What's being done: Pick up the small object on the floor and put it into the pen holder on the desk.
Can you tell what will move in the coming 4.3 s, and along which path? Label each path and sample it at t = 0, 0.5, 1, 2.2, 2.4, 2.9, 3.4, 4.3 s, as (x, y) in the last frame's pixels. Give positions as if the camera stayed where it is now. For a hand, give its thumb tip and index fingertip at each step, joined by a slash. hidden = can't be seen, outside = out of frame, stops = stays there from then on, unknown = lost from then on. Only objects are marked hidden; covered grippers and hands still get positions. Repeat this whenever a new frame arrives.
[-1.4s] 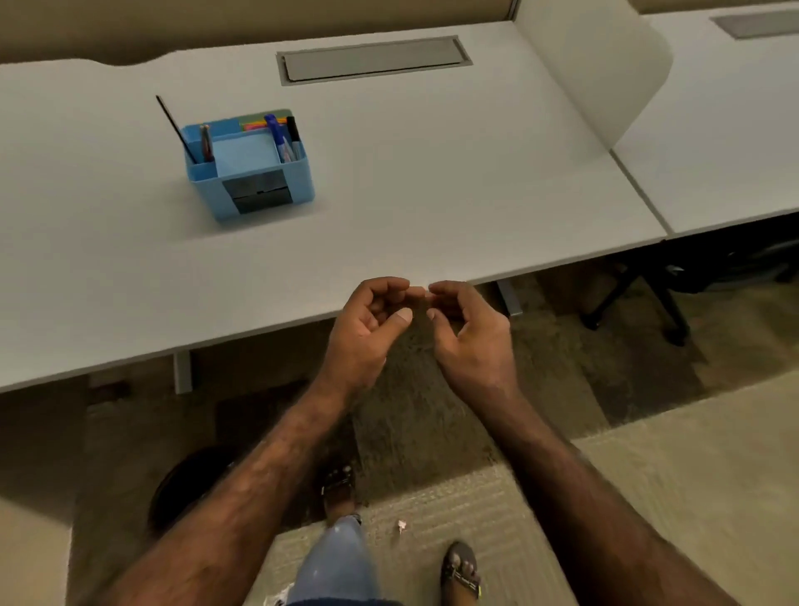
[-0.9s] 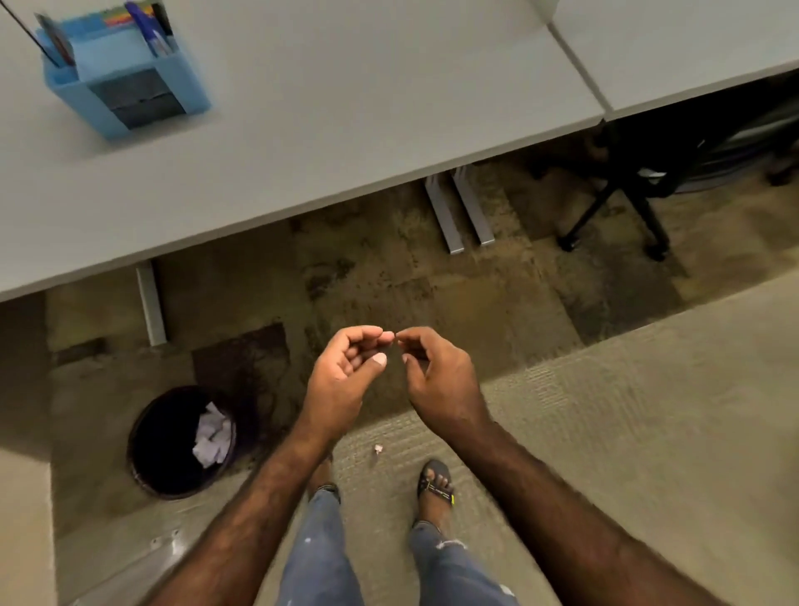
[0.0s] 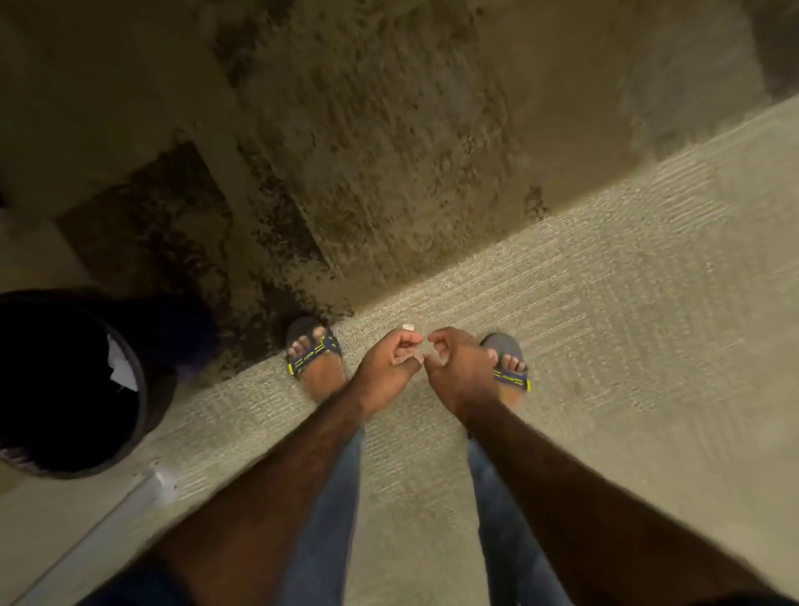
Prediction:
left hand: (416, 363)/(420, 345) (402, 348)/(393, 338) (397, 348)/(400, 345) unknown
right hand: (427, 360)/(430, 340) (403, 350)/(419, 340) (401, 337)/(412, 327) unknown

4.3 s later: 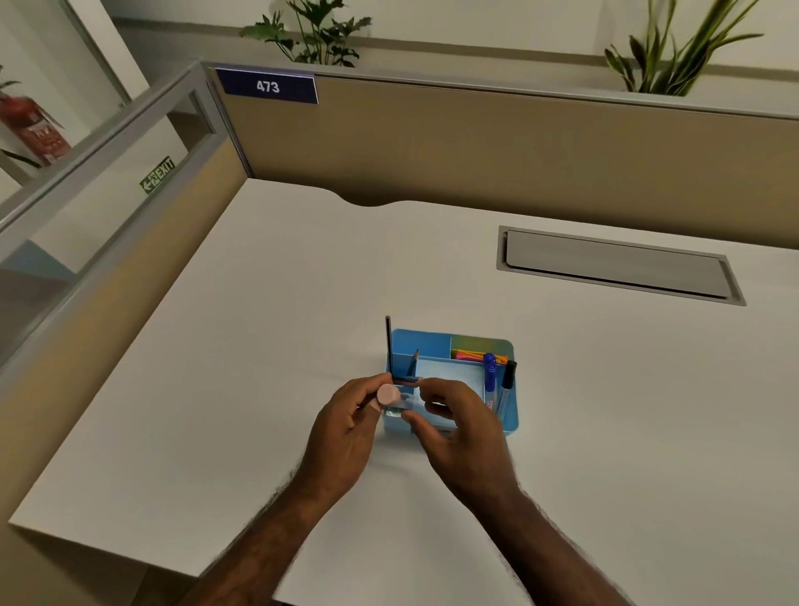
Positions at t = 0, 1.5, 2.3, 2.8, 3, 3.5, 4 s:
small bottle with pink cap: (388, 397) (394, 402) (393, 404) (400, 344) (400, 294) (406, 240) (413, 235)
blue pen holder: (452, 377) (452, 377) (451, 392) (447, 339) (445, 293) (445, 244) (450, 241)
left hand: (379, 399)/(382, 375) (398, 405)/(394, 378) (403, 426)/(396, 389) (401, 356)/(393, 348) (400, 307)/(391, 300) (407, 245)/(396, 246) (413, 240)/(403, 240)
right hand: (402, 419)/(417, 386) (416, 415)/(420, 401) (474, 437)/(491, 408) (471, 373)/(480, 363) (469, 315)/(479, 308) (463, 255)/(480, 246) (467, 250)/(485, 244)

